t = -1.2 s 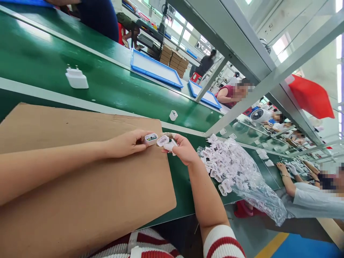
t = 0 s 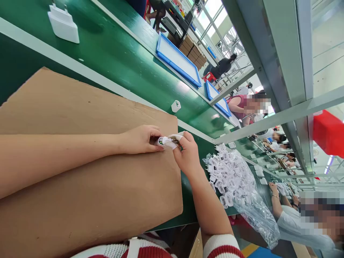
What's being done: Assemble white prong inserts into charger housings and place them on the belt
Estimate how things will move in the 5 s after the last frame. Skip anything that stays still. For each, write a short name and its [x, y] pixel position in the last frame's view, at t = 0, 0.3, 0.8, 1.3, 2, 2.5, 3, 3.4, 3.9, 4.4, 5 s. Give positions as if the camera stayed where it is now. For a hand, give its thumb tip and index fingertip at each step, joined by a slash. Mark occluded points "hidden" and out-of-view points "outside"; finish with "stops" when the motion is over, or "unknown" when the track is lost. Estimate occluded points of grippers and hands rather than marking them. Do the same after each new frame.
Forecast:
white charger housing: [161, 142] [158, 140] [158, 140] [157, 141] [165, 147] [179, 101] [134, 77] stops
white charger housing: [176, 106] [176, 106] [176, 106] [176, 106] [176, 106] [176, 106] [137, 84] [179, 146] [177, 149] [173, 148] [180, 152]
white prong insert: [168, 142] [164, 140] [164, 140] [162, 140] [169, 142] [168, 92] [156, 84] stops
white prong insert: hidden hidden hidden hidden hidden [188, 150] [194, 149] [191, 147] [179, 147] [175, 147] [174, 144]
left hand: [166, 148]/[160, 146] [164, 148]/[156, 147] [164, 148]/[156, 147] [164, 148]/[155, 146] [167, 150]/[159, 148] [172, 102]/[160, 94] [143, 77]/[131, 75] [176, 144]/[165, 140] [175, 154]/[172, 148] [174, 153]/[163, 151] [174, 152]/[167, 150]
right hand: [174, 144]/[167, 140] [174, 144]/[165, 141] [173, 144]/[164, 142] [174, 145]/[168, 148] [170, 144]/[165, 139] [186, 153]/[188, 147] [192, 149]/[192, 140] [191, 143]/[189, 140] [180, 146]/[180, 142] [175, 147]/[172, 142] [172, 149]/[170, 145]

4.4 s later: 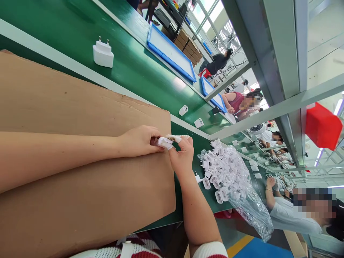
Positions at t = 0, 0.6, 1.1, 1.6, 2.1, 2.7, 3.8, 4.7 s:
white charger housing: [162, 143] [169, 146] [166, 112] [186, 151] [193, 151] [191, 155] hidden [68, 48]
white charger housing: [183, 110] [183, 110] [183, 110] [183, 110] [183, 110] [183, 110] [183, 110] [133, 66]
white charger housing: [199, 123] [199, 123] [199, 123] [199, 123] [199, 123] [199, 123] [199, 123] [169, 90]
white prong insert: [167, 143] [167, 140] [158, 100] [178, 137] [187, 136] [189, 151] hidden [166, 94]
white prong insert: hidden hidden hidden hidden hidden hidden [205, 156] [179, 149]
left hand: [165, 149]/[154, 147] [166, 148]/[159, 146] [164, 115]/[154, 109] [182, 156]/[180, 148] [190, 148]/[184, 144] [173, 153]/[186, 141] unknown
right hand: [167, 142]/[164, 138] [165, 145]/[162, 141] [203, 151]/[212, 155] [168, 155]/[171, 139] [174, 154]/[179, 140] [183, 153]/[186, 148] [206, 162]/[205, 154] [184, 147]/[180, 142]

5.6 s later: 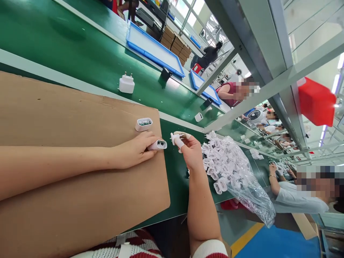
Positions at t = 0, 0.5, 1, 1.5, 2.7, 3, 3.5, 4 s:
white charger housing: [159, 145] [155, 141] [151, 146] [149, 145] [144, 145] [147, 146] [157, 161] [159, 154]
white prong insert: [175, 139] [170, 134] [161, 139] [149, 143] [144, 142] [148, 144] [163, 166] [164, 154]
left hand: [158, 152]/[161, 148] [157, 154]/[166, 134] [157, 156]/[157, 146] [156, 151]/[149, 151] [155, 152]/[146, 151] [156, 152]/[148, 151] [162, 158]/[161, 145] [145, 154]/[156, 147]
right hand: [173, 138]/[172, 134] [174, 137]/[174, 133] [166, 142]/[167, 136] [166, 149]/[155, 140] [166, 147]/[155, 142] [165, 147]/[158, 151] [167, 150]/[159, 140] [167, 151]/[160, 152]

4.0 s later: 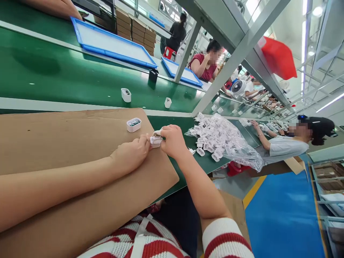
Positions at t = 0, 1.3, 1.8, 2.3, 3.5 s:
white charger housing: [155, 142] [55, 81] [19, 79] stops
white charger housing: [126, 95] [126, 95] [91, 80] [146, 146] [144, 147]
white prong insert: [157, 140] [49, 71] [8, 68] [8, 68] hidden
white prong insert: hidden [187, 146] [173, 145] [160, 146] [151, 144]
left hand: [144, 148]/[152, 140] [78, 88]/[47, 79] [102, 84]/[88, 79] [151, 152]/[147, 148] [148, 151]/[138, 154]
right hand: [162, 140]/[157, 142] [185, 146]/[182, 140] [171, 142]/[174, 136] [161, 147]/[160, 142] [158, 145]/[149, 146]

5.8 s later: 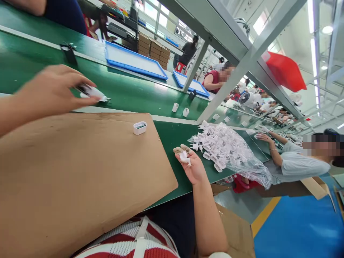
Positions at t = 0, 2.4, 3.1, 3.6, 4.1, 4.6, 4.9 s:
white charger housing: [92, 92] outside outside hidden hidden hidden hidden
white charger housing: hidden [131, 146] [89, 90] [69, 87] stops
white charger housing: [175, 108] [175, 108] [175, 108] [121, 89] [151, 146] [146, 145] [146, 146]
white prong insert: [103, 98] outside outside hidden hidden hidden hidden
white prong insert: [184, 156] [135, 143] [83, 82] [65, 79] stops
white prong insert: hidden hidden [188, 141] [184, 141] [158, 142] [138, 141] [138, 140]
left hand: [108, 92]/[98, 88] [145, 150]/[147, 145] [110, 98]/[93, 90] [129, 93]/[116, 93] [153, 152]/[149, 150] [151, 150]/[139, 152] [150, 150]/[138, 151]
right hand: [180, 157]/[182, 147] [150, 146]/[145, 143] [191, 146]/[189, 142] [183, 140]/[184, 138] [166, 144]/[167, 139] [161, 146]/[149, 141] [160, 148]/[149, 145]

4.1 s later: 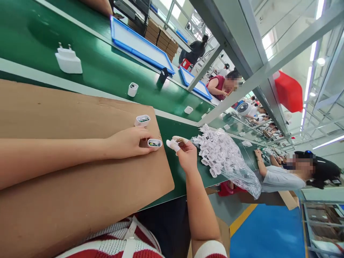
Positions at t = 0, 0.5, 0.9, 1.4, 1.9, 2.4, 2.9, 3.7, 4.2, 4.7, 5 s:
white charger housing: [154, 143] [147, 141] [147, 141] [149, 144] [118, 76] [101, 70] stops
white charger housing: [133, 89] [133, 89] [133, 89] [133, 89] [133, 89] [131, 93] [128, 102] [131, 133] [132, 144] [130, 145] [127, 145]
white prong insert: [170, 144] [149, 139] [148, 138] [152, 141] [119, 70] [101, 61] stops
white prong insert: hidden hidden hidden hidden hidden hidden hidden [174, 140] [162, 140] [148, 145] [141, 146]
left hand: [156, 151]/[150, 147] [155, 148]/[141, 147] [154, 148]/[140, 147] [156, 149]/[146, 148] [123, 84]/[112, 77] unknown
right hand: [170, 143]/[171, 138] [164, 145]/[153, 137] [163, 146]/[152, 141] unknown

